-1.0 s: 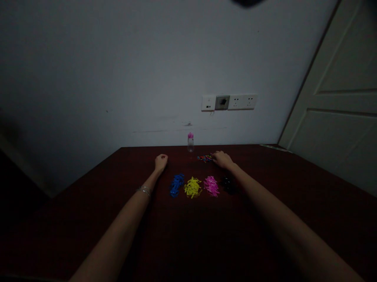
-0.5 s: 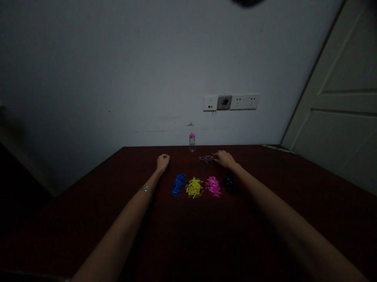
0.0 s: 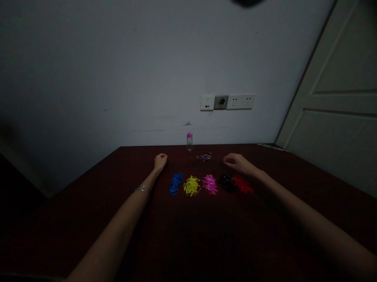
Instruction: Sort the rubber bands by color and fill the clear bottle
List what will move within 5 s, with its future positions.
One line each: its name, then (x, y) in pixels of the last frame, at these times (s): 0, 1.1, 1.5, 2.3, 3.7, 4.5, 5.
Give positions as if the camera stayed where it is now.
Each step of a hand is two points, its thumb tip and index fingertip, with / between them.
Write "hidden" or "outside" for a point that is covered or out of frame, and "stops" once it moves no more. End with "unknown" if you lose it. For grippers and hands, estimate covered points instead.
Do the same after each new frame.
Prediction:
black rubber band: (223, 163) (227, 177) (227, 177) hidden hidden hidden hidden
yellow rubber band: hidden hidden hidden hidden hidden (198, 155) (192, 175)
left hand: (166, 156)/(167, 157) (166, 156)/(167, 157) (166, 156)/(167, 157) (194, 158)/(196, 155) (192, 153)/(192, 153) (197, 156)/(197, 157) (190, 174)/(191, 175)
right hand: (225, 163)/(224, 164) (231, 179)/(228, 180) (231, 178)/(227, 180) (245, 172)/(238, 172) (245, 173)/(239, 173) stops

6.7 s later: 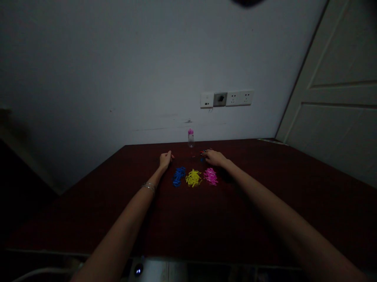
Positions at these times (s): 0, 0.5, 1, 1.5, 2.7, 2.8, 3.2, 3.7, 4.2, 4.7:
dark rubber band: hidden hidden (205, 152) (209, 151) (211, 153) (223, 153) hidden hidden hidden hidden
left hand: (171, 151)/(173, 158) (171, 152)/(174, 158) (171, 151)/(174, 158) (171, 152)/(174, 158) (173, 154)/(175, 159) (175, 153)/(175, 159) (194, 156)/(193, 158) (208, 159)/(208, 159) (206, 158)/(207, 159) (200, 153)/(200, 154)
right hand: (206, 159)/(203, 158) (204, 159)/(203, 158) (207, 153)/(205, 154) (209, 152)/(210, 152) (213, 158)/(210, 155) (226, 157)/(223, 155) (254, 163)/(251, 161) stops

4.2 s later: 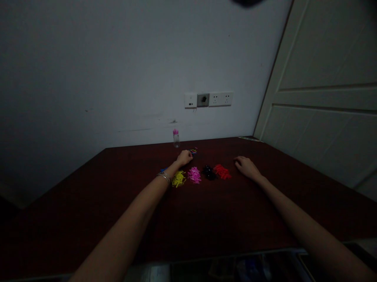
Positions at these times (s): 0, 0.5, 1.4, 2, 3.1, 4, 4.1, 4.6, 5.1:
blue rubber band: (192, 158) (186, 153) hidden hidden hidden hidden hidden hidden hidden
blue rubber band: hidden hidden hidden hidden hidden hidden hidden (190, 151) (199, 145)
left hand: (192, 158)/(192, 159) (185, 153)/(186, 154) (164, 164)/(164, 166) (160, 155)/(162, 159) stops
right hand: (236, 163)/(233, 161) (236, 162)/(233, 161) (236, 163)/(234, 161) (236, 162)/(234, 160) (208, 147)/(206, 143) (189, 155)/(190, 153) (190, 154)/(191, 153) (191, 151)/(191, 152) (201, 144)/(201, 145)

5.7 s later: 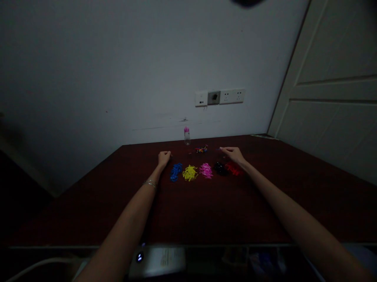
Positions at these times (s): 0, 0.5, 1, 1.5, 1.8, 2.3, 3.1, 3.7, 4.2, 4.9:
blue rubber band: (218, 149) (197, 157) (178, 163) hidden hidden hidden hidden hidden hidden hidden
pink rubber band: hidden hidden hidden hidden hidden hidden (195, 154) (204, 164) hidden hidden
left hand: (169, 153)/(172, 156) (170, 153)/(172, 156) (170, 153)/(172, 157) (172, 152)/(174, 155) (182, 154)/(181, 152) (190, 154)/(189, 154) (194, 155)/(195, 156) (202, 164)/(203, 164) (174, 148)/(174, 152) (173, 148)/(173, 153)
right hand: (219, 148)/(219, 150) (199, 156)/(199, 158) (180, 163)/(181, 163) (226, 154)/(224, 153) (232, 157)/(230, 155) (233, 157)/(231, 155) (233, 157)/(231, 155) (234, 157)/(230, 155) (234, 157)/(231, 155) (215, 147)/(212, 145)

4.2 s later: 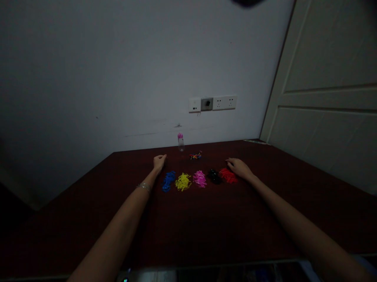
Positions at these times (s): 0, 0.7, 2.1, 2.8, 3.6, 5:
pink rubber band: hidden hidden (202, 148) (201, 171) hidden hidden
left hand: (168, 155)/(168, 159) (167, 155)/(167, 160) (168, 156)/(168, 161) (168, 156)/(169, 161) (181, 159)/(181, 159) (188, 157)/(190, 158)
right hand: (228, 163)/(225, 161) (209, 153)/(207, 152) (202, 148)/(204, 150) (202, 171)/(203, 173) (226, 154)/(226, 158) (227, 157)/(226, 159)

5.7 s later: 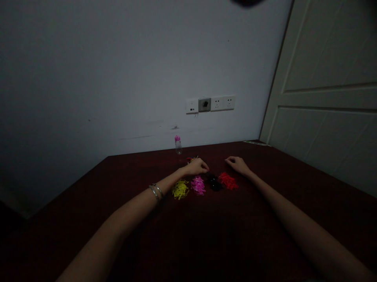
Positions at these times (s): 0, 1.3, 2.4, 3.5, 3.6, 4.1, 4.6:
pink rubber band: hidden (189, 164) (196, 174) hidden hidden hidden hidden
left hand: (205, 171)/(208, 172) (162, 158)/(165, 164) (162, 159)/(165, 164) (174, 163)/(175, 163) (178, 163)/(179, 162) (188, 162)/(188, 162) (187, 160)/(188, 161)
right hand: (226, 160)/(225, 162) (192, 164)/(192, 163) (199, 171)/(198, 174) (229, 162)/(228, 163) stops

